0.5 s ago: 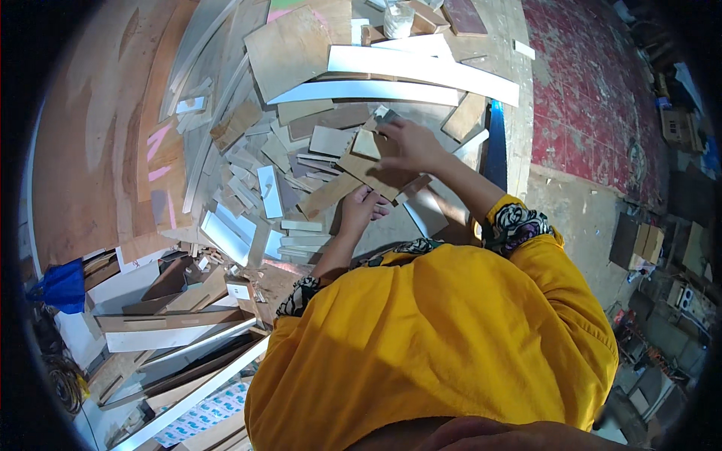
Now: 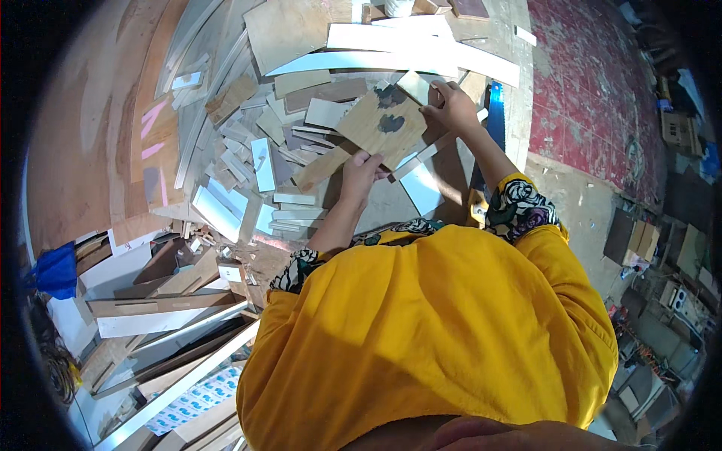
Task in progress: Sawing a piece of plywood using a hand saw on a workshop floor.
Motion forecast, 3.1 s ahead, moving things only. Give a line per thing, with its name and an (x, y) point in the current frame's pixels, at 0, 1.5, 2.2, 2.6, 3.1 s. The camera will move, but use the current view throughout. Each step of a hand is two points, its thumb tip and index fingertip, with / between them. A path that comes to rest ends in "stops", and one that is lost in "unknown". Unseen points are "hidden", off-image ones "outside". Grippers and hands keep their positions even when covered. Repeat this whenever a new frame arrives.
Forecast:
plywood board with dark patches: (381, 126) (357, 175) (384, 183) (385, 176) (379, 173)
long narrow wooden strip: (435, 148) (442, 161) (427, 179) (444, 181) (445, 182)
left hand: (379, 154)/(382, 157) (357, 209)/(359, 207) (376, 205)/(377, 204) (369, 199)/(372, 196) (366, 202)/(369, 196)
right hand: (426, 108)/(434, 85) (431, 145)/(428, 137) (434, 164)/(433, 148) (440, 155)/(437, 149) (436, 175)/(434, 155)

